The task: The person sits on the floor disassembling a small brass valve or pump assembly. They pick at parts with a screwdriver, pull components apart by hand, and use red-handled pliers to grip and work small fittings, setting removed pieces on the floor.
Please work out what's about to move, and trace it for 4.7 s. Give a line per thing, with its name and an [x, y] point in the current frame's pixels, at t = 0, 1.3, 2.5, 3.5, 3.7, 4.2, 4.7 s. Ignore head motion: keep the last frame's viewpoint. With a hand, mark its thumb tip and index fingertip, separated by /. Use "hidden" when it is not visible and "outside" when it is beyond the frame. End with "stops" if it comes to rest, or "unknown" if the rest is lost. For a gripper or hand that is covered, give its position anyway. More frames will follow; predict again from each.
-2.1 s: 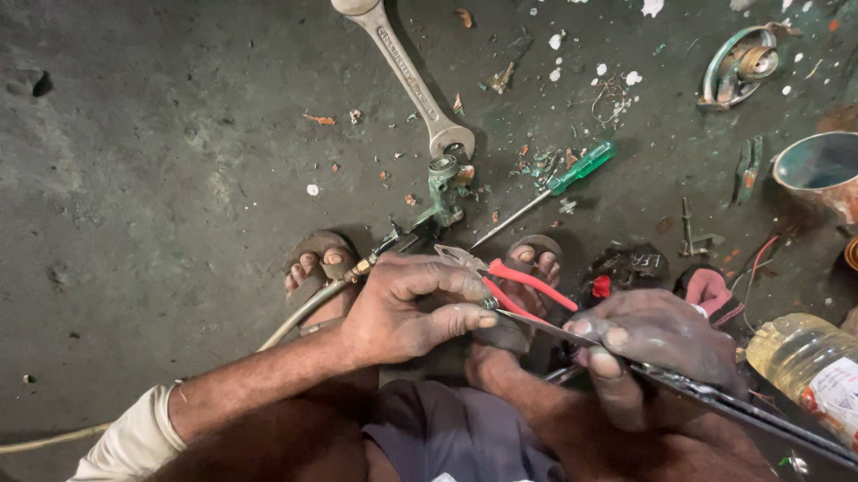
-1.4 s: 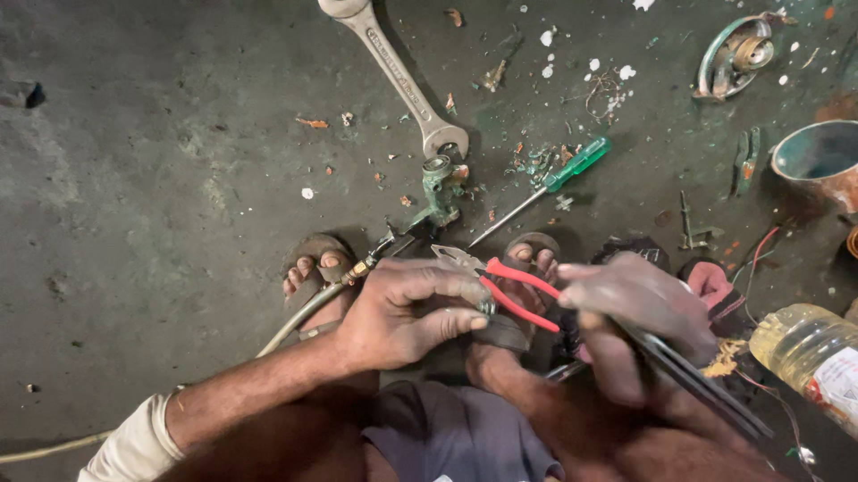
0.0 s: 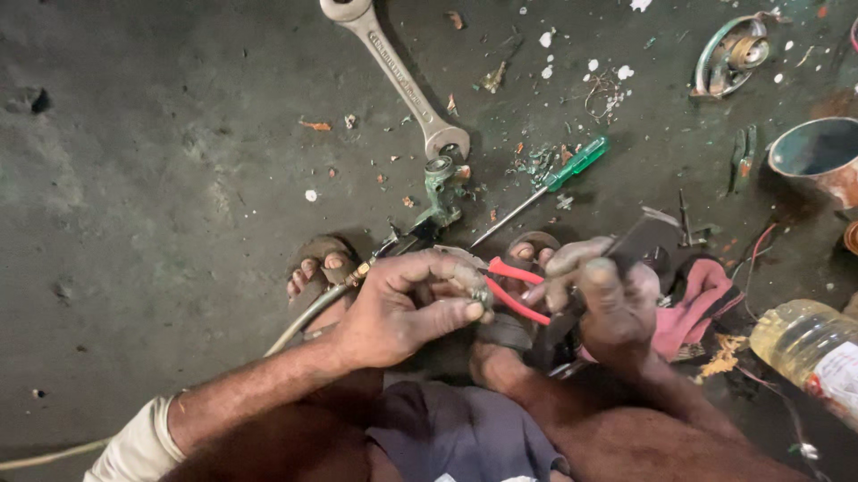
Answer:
black-handled knife: [610, 270] [559, 272] [538, 231] [487, 269] [481, 280] [483, 295] [464, 294]
small green-stained valve fitting: [484, 303] [505, 250] [453, 255] [446, 278] [441, 285] [448, 295] [438, 292]
left hand: [470, 314]/[481, 292] [502, 272]/[500, 230] [431, 266]/[451, 240] [443, 309]/[441, 270] [440, 306]/[440, 271] [439, 324]/[435, 292] [432, 321]/[426, 290]
right hand: [592, 264]/[562, 267] [597, 233]/[550, 261] [519, 281]/[514, 260] [475, 278]/[494, 267] [464, 297]/[493, 279] [458, 305]/[495, 287] [451, 301]/[483, 298]

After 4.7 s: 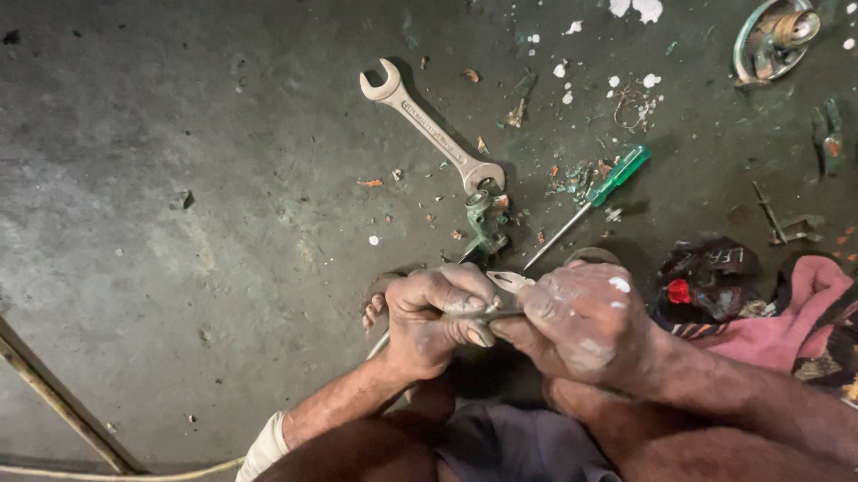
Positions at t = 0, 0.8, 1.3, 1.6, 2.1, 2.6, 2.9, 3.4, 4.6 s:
black-handled knife: [509, 313] [525, 299] [603, 293] [656, 290] [677, 285] [671, 274] [658, 270] [669, 267] [679, 301]
small green-stained valve fitting: [485, 313] [489, 305] [489, 294] [492, 282] [511, 301] [511, 319] [516, 330] [518, 344] [512, 332]
left hand: [482, 340]/[474, 313] [467, 315]/[477, 284] [472, 318]/[475, 289] [475, 298]/[483, 274] [501, 317]/[507, 281] [505, 336]/[521, 300] [499, 333]/[506, 322] [494, 349]/[510, 333] [503, 339]/[499, 327]
right hand: [498, 321]/[528, 315] [547, 311]/[545, 287] [529, 308]/[526, 281] [517, 304]/[513, 271] [528, 312]/[529, 288] [533, 325]/[532, 305] [531, 336]/[534, 310] [558, 367]/[535, 337] [538, 348]/[522, 331]

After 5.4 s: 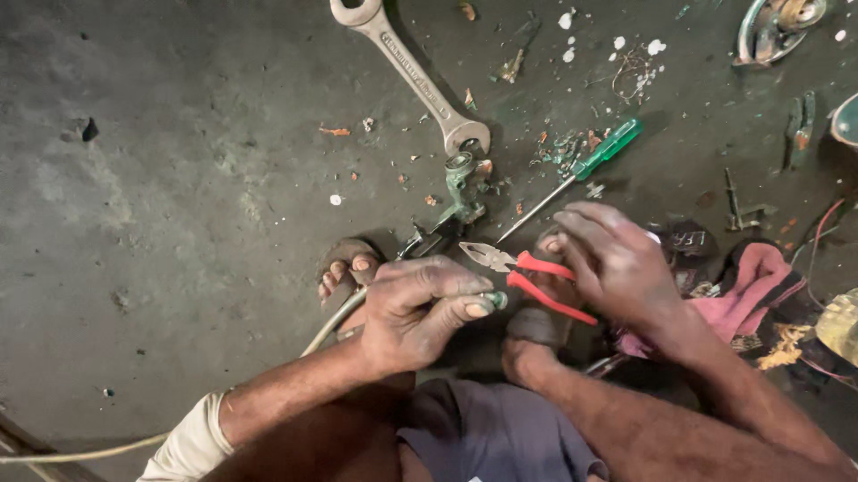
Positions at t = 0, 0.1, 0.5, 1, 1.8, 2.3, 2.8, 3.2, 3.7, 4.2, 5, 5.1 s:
black-handled knife: [631, 257] [627, 254] [615, 246] stops
small green-stained valve fitting: [495, 300] [500, 300] [504, 312] [491, 319] [488, 334] [483, 331] [479, 312] [477, 322] [477, 340] [475, 326] [481, 335] [480, 339]
left hand: [482, 305]/[478, 288] [489, 308]/[484, 290] [488, 324]/[494, 308] [478, 326]/[481, 311] [470, 332]/[488, 320] [458, 330]/[484, 317] [468, 313]/[471, 295] [465, 324]/[478, 310] [458, 342]/[483, 325] [462, 327]/[472, 313] [469, 333]/[484, 321] [464, 337]/[483, 328]
right hand: [556, 240]/[550, 216] [544, 295]/[539, 261] [523, 321]/[517, 308] [508, 315]/[493, 317] [500, 343]/[492, 334] [488, 323]/[484, 321] [487, 327]/[483, 306] [487, 327]/[498, 325] [481, 337]/[489, 334] [501, 315]/[498, 313] [486, 336]/[486, 332] [482, 337]/[482, 336]

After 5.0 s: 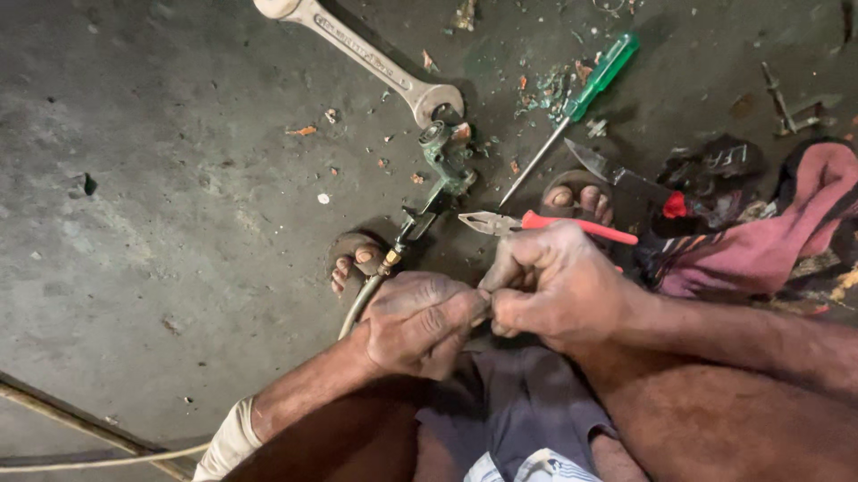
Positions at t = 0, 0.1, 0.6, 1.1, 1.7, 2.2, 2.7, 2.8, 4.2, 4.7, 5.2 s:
small green-stained valve fitting: [485, 308] [485, 312] [481, 294] [493, 281] [499, 304] [501, 312] [492, 294] [496, 294] [488, 292] [492, 297] [493, 288]
left hand: [470, 309]/[479, 296] [468, 313]/[479, 303] [461, 300]/[464, 286] [490, 299]/[477, 280] [477, 333]/[493, 304] [480, 328]/[485, 314] [480, 306]/[476, 295] [483, 305]/[477, 295] [471, 302]/[467, 294] [478, 311]/[474, 293] [481, 306]/[471, 289]
right hand: [494, 306]/[493, 303] [491, 308]/[490, 307] [511, 300]/[492, 280] [512, 285]/[504, 273] [517, 303]/[525, 304] [508, 294]/[502, 297] [527, 305]/[510, 283] [513, 306]/[504, 278] [525, 289]/[510, 271] [512, 302]/[502, 280] [513, 292]/[501, 272]

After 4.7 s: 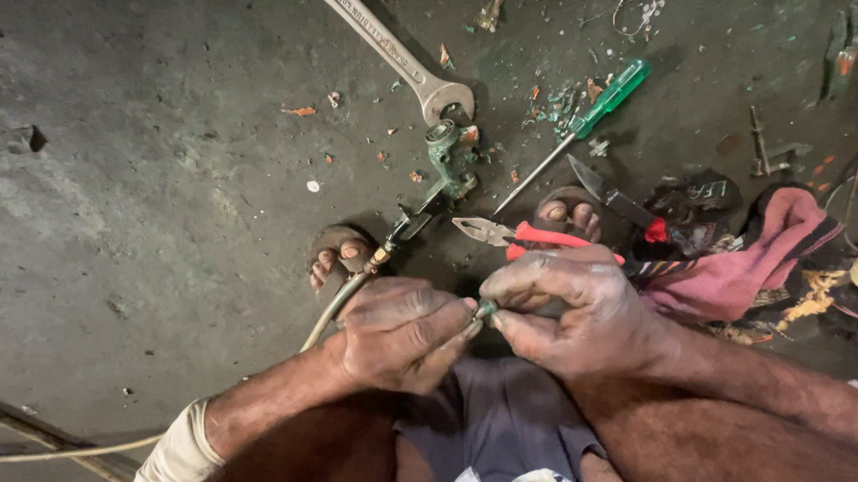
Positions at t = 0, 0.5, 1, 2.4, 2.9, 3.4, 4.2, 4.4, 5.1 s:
small green-stained valve fitting: [484, 309] [488, 301] [494, 295] [496, 255] [489, 253] [495, 258] [501, 270] [502, 270] [510, 296]
left hand: [469, 323]/[470, 305] [475, 318]/[469, 301] [481, 312]/[475, 300] [484, 284]/[480, 257] [483, 274]/[481, 257] [492, 279]/[483, 257] [492, 301]/[488, 284] [490, 289]/[482, 280] [494, 316]/[503, 298]
right hand: [502, 316]/[495, 293] [505, 306]/[496, 285] [505, 297]/[500, 279] [507, 259]/[493, 241] [549, 241]/[529, 239] [538, 255]/[530, 240] [517, 267]/[519, 265] [519, 268]/[517, 255] [525, 290]/[533, 289]

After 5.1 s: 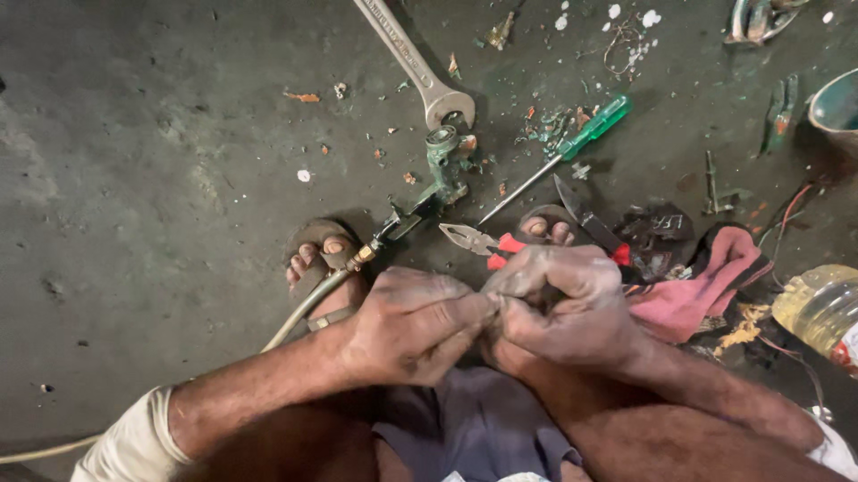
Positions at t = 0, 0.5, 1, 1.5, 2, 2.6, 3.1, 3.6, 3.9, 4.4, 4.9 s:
small green-stained valve fitting: [495, 303] [487, 305] [474, 305] [478, 307] [468, 319] [460, 309] [467, 314] [458, 311] [462, 299] [466, 303] [459, 305]
left hand: [479, 320]/[492, 303] [472, 310]/[486, 288] [474, 339]/[490, 279] [472, 338]/[467, 299] [469, 339]/[460, 310] [453, 317]/[456, 299] [441, 328]/[458, 300] [437, 316]/[458, 296] [454, 321]/[457, 284] [440, 319]/[454, 285] [443, 323]/[451, 298]
right hand: [508, 299]/[516, 299] [507, 310]/[486, 291] [501, 304]/[483, 298] [490, 315]/[474, 306] [482, 325]/[471, 324] [477, 321]/[463, 326] [478, 323]/[469, 326] [471, 322]/[462, 314] [474, 306]/[463, 294] [476, 311]/[464, 314] [466, 316]/[464, 305]

